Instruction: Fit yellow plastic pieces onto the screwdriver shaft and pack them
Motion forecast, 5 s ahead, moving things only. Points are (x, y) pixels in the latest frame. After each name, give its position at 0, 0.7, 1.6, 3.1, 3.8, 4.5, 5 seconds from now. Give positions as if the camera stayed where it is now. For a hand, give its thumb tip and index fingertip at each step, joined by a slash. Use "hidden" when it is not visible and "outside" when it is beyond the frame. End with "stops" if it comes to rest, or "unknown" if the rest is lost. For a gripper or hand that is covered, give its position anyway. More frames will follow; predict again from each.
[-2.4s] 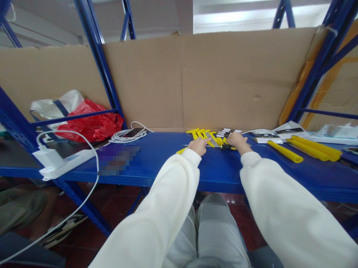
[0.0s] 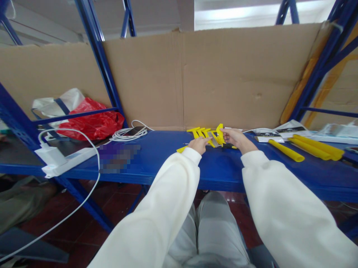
left hand: (206, 143)/(211, 137) (206, 143)/(206, 130) (207, 142)/(211, 131) (208, 144)/(214, 140) stops

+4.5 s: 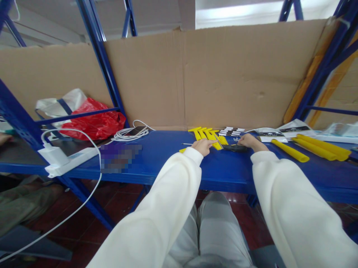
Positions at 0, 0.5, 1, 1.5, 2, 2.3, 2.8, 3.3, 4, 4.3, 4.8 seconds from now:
left hand: (210, 144)/(216, 141) (210, 144)/(216, 140) (210, 144)/(215, 140) (211, 145)/(218, 142) (211, 145)/(219, 143) (212, 146)/(219, 143) (210, 142)/(216, 137) (206, 143)/(211, 132) (207, 142)/(211, 135) (207, 143)/(211, 136) (209, 143)/(214, 136)
right hand: (239, 143)/(239, 145) (239, 135)/(236, 136) (220, 134)/(220, 135) (216, 136)/(217, 138) (216, 136)/(216, 138) (216, 136)/(217, 137) (216, 135)/(217, 135) (210, 136)/(214, 139) (239, 135)/(239, 136) (238, 141)/(238, 141) (241, 141)/(239, 143)

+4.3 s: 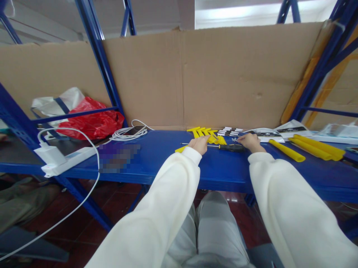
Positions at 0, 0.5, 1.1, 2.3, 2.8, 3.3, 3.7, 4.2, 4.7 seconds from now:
yellow plastic scraper handle: (181, 150) (181, 150) (199, 147) (201, 150) (200, 150) (198, 150) stops
yellow plastic scraper head plate: (211, 139) (213, 139) (206, 133) (206, 134) (205, 133) (202, 134) (198, 135) stops
black and yellow screwdriver: (223, 147) (223, 147) (223, 147) (223, 147) (223, 147) (223, 147) (222, 147) (223, 144) (226, 131)
left hand: (206, 143)/(209, 136) (208, 143)/(213, 136) (207, 137)/(210, 134) (209, 140)/(210, 138) (212, 138)/(211, 135) (208, 139)/(208, 136) (203, 141)/(204, 138) stops
right hand: (237, 141)/(236, 141) (240, 141)/(237, 143) (225, 130)/(226, 133) (211, 136)/(213, 138) (211, 134)/(211, 134) (217, 132)/(217, 133) (229, 151)/(230, 148) (228, 146)/(232, 143) (232, 121)/(244, 125)

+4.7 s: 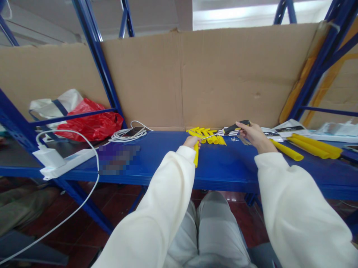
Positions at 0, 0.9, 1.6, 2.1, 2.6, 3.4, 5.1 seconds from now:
black and yellow screwdriver: (225, 131) (251, 127) (251, 126) (251, 126) (251, 126) hidden (245, 125)
left hand: (202, 140)/(203, 137) (203, 141)/(203, 138) (203, 141)/(203, 139) (204, 142)/(202, 139) (204, 141)/(203, 138) (197, 141)/(200, 138) (195, 141)/(199, 140)
right hand: (231, 121)/(242, 125) (272, 117)/(273, 120) (270, 116)/(273, 119) stops

